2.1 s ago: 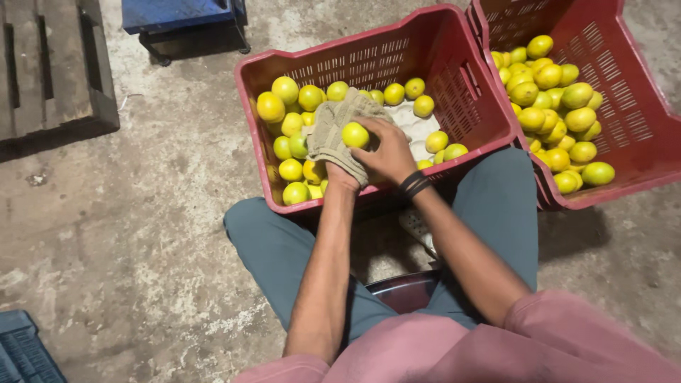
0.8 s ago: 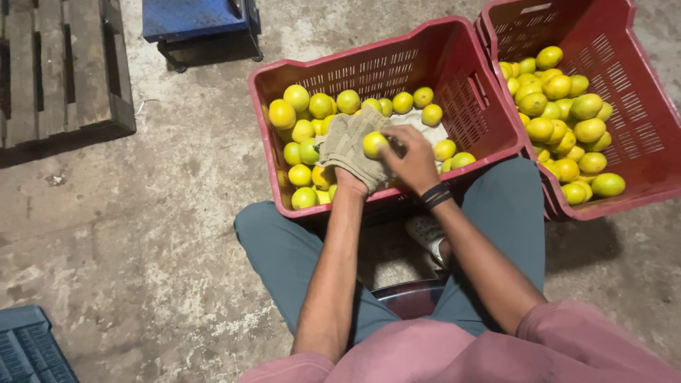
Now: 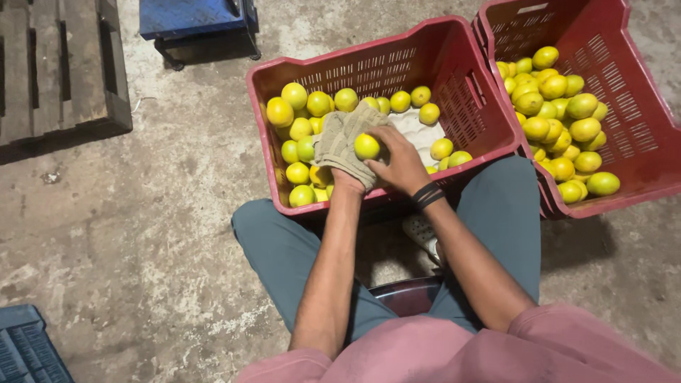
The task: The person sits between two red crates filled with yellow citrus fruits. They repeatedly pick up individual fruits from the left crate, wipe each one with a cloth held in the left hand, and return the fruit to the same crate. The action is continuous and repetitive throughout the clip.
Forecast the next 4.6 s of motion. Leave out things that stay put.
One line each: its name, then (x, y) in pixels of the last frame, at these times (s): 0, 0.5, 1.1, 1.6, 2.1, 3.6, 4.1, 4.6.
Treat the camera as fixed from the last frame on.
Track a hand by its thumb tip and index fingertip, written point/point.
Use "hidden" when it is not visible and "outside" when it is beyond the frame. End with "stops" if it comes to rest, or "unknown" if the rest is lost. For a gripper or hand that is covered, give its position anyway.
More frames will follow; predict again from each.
beige cloth: (345, 140) (358, 138) (351, 137) (355, 137) (354, 136) (341, 143) stops
yellow-green citrus fruit: (366, 147) (415, 161) hidden hidden hidden hidden hidden hidden
yellow citrus fruit: (441, 149) (441, 149) (441, 149) hidden hidden (359, 130) (361, 158) (359, 141)
right hand: (368, 161)/(371, 130) (419, 181)/(424, 146) (427, 114)/(432, 102) (429, 148)/(430, 141) (412, 140)/(414, 128) (367, 135)/(372, 113) (363, 148)/(366, 157) (355, 155)/(362, 123)

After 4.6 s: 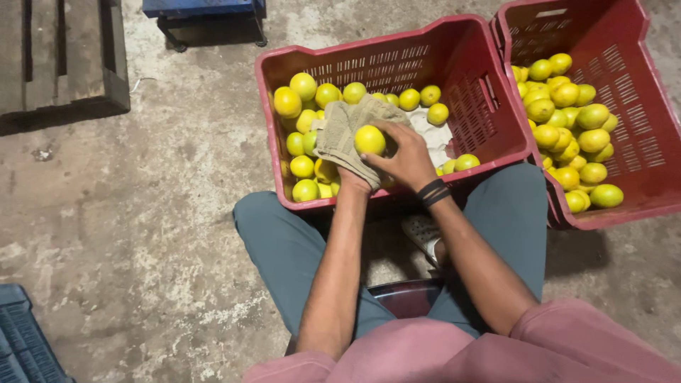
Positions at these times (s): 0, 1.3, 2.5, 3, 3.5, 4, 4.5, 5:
beige cloth: (347, 136) (350, 139) (359, 136) (355, 139) (352, 143) (358, 142) (349, 141) (361, 146)
yellow citrus fruit: (369, 140) (375, 137) (370, 156) (374, 153) (377, 143) (379, 158) (374, 157) (492, 131)
right hand: (364, 155)/(373, 122) (370, 155)/(376, 120) (375, 144)/(389, 163) (371, 165)/(375, 133) (371, 151)/(381, 127) (384, 145)/(382, 141) (368, 173)/(382, 144) (513, 144)/(503, 122)

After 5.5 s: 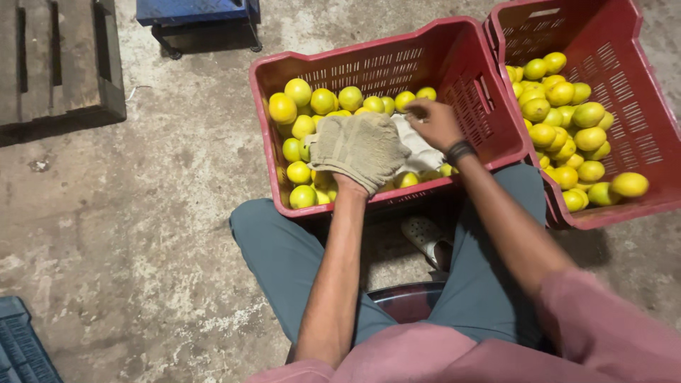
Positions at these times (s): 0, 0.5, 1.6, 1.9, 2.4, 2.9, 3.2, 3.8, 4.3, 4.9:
beige cloth: (358, 148) (349, 150) (351, 148) (350, 145) (350, 148) (342, 151) stops
yellow citrus fruit: (629, 185) (594, 188) stops
orange-yellow citrus fruit: hidden hidden (424, 100) (373, 157) (378, 162) (369, 153) (370, 162) (370, 157) (369, 153) (369, 139)
right hand: (409, 122)/(407, 107) (387, 155)/(384, 136) (414, 117)/(425, 94) (373, 173)/(369, 145) (373, 173)/(377, 144) (366, 163)/(369, 140) (369, 163)/(370, 146) (370, 168)/(371, 140) (366, 165)/(368, 139) (369, 158)/(371, 127)

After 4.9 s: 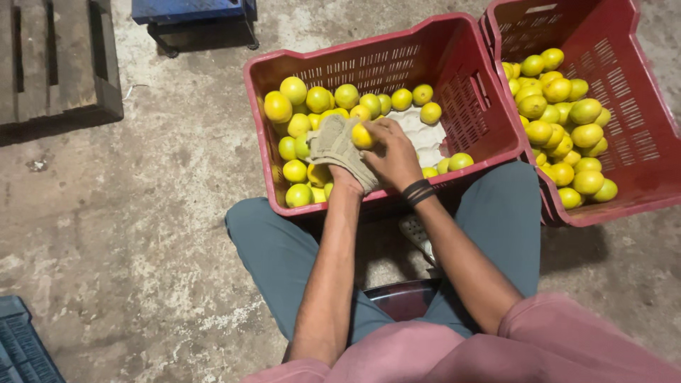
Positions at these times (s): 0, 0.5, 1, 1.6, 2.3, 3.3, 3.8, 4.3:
orange-yellow citrus fruit: (363, 135) (367, 158) (360, 145) (364, 150) (374, 143) (363, 150) (365, 160) (367, 130)
right hand: (363, 154)/(364, 123) (361, 155)/(363, 147) (364, 156)/(370, 134) (366, 162)/(365, 133) (367, 135)/(381, 125) (362, 160)/(364, 133) (373, 148)/(382, 157) (363, 145)/(366, 116)

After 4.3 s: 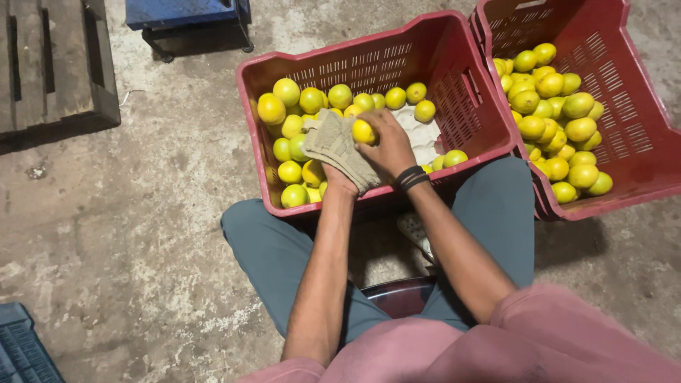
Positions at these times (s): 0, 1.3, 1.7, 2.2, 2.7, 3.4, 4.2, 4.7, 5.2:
orange-yellow citrus fruit: (364, 131) (566, 110) stops
left hand: (327, 135)/(351, 120) (316, 144)/(337, 120) (311, 146)/(331, 120) (314, 144)/(340, 122) (327, 129)/(349, 113) (324, 129)/(355, 116) (328, 128)/(354, 114) (336, 133)/(361, 122) (331, 126)/(352, 110)
right hand: (358, 146)/(361, 117) (385, 116)/(385, 100) (371, 123)/(366, 93) (386, 118)/(382, 103) (369, 146)/(362, 116) (355, 145)/(367, 117) (359, 156)/(359, 118) (362, 163)/(359, 130) (361, 150)/(370, 116)

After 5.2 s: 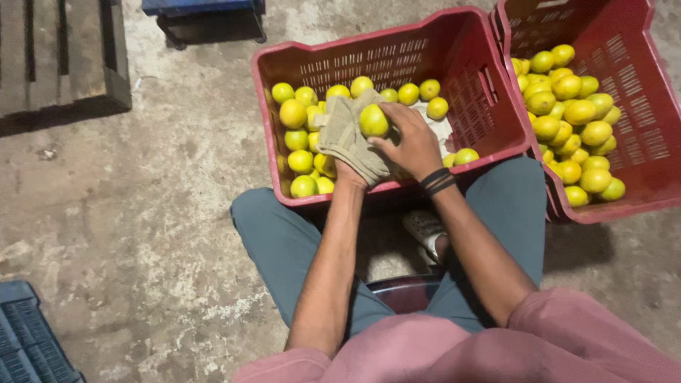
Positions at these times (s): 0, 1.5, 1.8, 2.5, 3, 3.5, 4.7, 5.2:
beige cloth: (346, 136) (349, 134) (358, 127) (352, 133) (347, 136) (357, 127) (349, 132) (345, 137)
yellow-green citrus fruit: (375, 121) (373, 122) (374, 145) (377, 131) (369, 114) (373, 144) (367, 146) (367, 109)
left hand: (339, 116)/(362, 101) (344, 118)/(371, 106) (345, 119)/(372, 107) (347, 122)/(369, 112) (339, 117)/(367, 105) (342, 123)/(368, 112) (343, 129)/(378, 136) (348, 125)/(373, 117)
right hand: (370, 141)/(380, 106) (373, 147)/(380, 101) (369, 151)/(380, 129) (370, 149)/(379, 111) (370, 142)/(377, 101) (369, 140)/(378, 146) (380, 129)/(378, 126) (362, 129)/(371, 88)

